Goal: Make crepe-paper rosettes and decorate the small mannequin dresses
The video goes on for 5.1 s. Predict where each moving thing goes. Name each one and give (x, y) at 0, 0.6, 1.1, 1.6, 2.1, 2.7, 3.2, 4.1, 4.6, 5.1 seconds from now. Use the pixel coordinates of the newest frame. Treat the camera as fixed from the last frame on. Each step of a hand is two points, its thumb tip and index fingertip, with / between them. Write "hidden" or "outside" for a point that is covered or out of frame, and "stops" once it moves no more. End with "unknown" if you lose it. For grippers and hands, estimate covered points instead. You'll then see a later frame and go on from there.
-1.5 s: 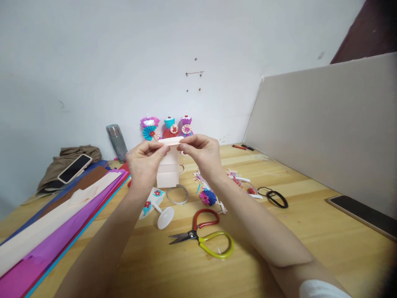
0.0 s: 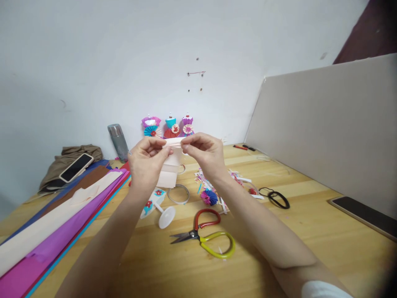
left hand: (173, 147)/(165, 144) (183, 150)/(166, 127) (182, 149)/(167, 132) (176, 147)/(169, 140) (173, 145)/(169, 142) (169, 146)/(174, 143) (167, 146)/(168, 147) (168, 146)/(168, 146) stops

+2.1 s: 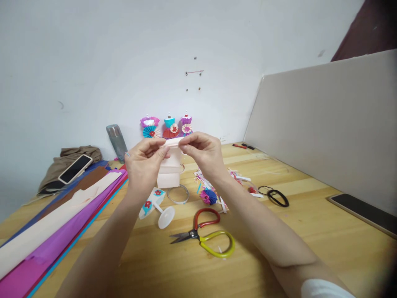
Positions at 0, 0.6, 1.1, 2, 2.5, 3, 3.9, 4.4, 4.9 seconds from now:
left hand: (171, 145)/(167, 142) (166, 146)/(171, 143) (164, 146)/(166, 147) (166, 146)/(166, 146) (169, 145)/(167, 144) (168, 145)/(166, 144) (168, 146)/(168, 143) (164, 144)/(171, 140) (162, 143)/(167, 142)
right hand: (179, 146)/(180, 144) (182, 142)/(176, 143) (180, 144)/(180, 147) (178, 143)/(184, 144) (182, 144)/(186, 146) (184, 145)/(187, 147) (184, 143)/(188, 143) (183, 141)/(177, 140) (183, 142)/(178, 145)

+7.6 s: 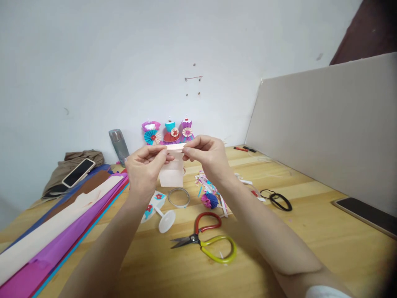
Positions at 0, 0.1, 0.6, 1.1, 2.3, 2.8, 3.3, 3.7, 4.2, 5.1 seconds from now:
right hand: (182, 150)/(186, 151) (183, 149)/(186, 151) (182, 148)/(181, 146) (183, 146)/(176, 147) (180, 150)/(183, 151) (183, 150)/(185, 151) (183, 151)/(186, 152) (182, 151)/(186, 151) (182, 148)/(186, 147) (183, 146)/(177, 142)

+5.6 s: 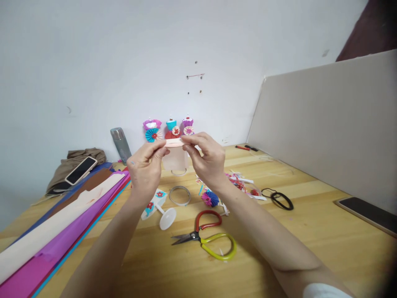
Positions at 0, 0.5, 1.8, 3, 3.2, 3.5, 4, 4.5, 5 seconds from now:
pale pink crepe-paper strip: (175, 155) (174, 158) (175, 155) (176, 163) (178, 168) (179, 173) (174, 159) (174, 162) (177, 163)
left hand: (165, 147)/(168, 143) (164, 147)/(169, 146) (177, 153)/(174, 148) (175, 153)/(176, 155) (179, 158)/(178, 160) (177, 159)/(176, 161) (172, 152)/(172, 153) (173, 152)/(173, 152) (178, 153)/(177, 151)
right hand: (186, 144)/(179, 141) (186, 143)/(181, 146) (187, 146)/(185, 150) (171, 165)/(172, 148) (174, 162)/(179, 160) (183, 160)/(180, 154) (176, 157)/(174, 150) (179, 153)/(179, 150) (181, 148)/(185, 148)

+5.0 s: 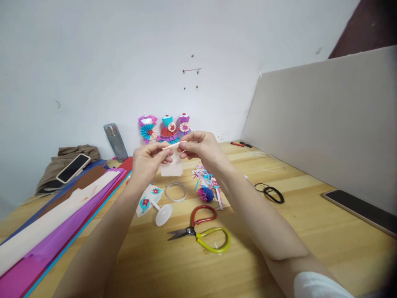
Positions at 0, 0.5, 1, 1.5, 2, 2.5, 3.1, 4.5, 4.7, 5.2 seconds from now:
pale pink crepe-paper strip: (172, 159) (173, 159) (172, 156) (174, 147) (171, 148) (171, 149) (172, 148) (172, 153) (171, 154) (171, 149)
left hand: (174, 149)/(172, 147) (170, 149)/(168, 149) (167, 147)/(167, 146) (168, 146)/(166, 142) (166, 145)/(161, 143) (167, 145)/(160, 146) (164, 145)/(162, 137) (162, 146)/(164, 145) (165, 144)/(164, 144) (167, 144)/(163, 143)

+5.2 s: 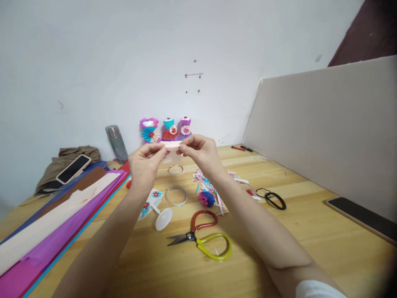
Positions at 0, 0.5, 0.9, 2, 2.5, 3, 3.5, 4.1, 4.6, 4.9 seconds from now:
pale pink crepe-paper strip: (172, 152) (173, 154) (173, 153) (172, 150) (172, 151) (171, 145) stops
left hand: (169, 148)/(165, 146) (169, 148)/(166, 147) (168, 148)/(165, 146) (160, 148)/(166, 146) (166, 149)/(166, 148) stops

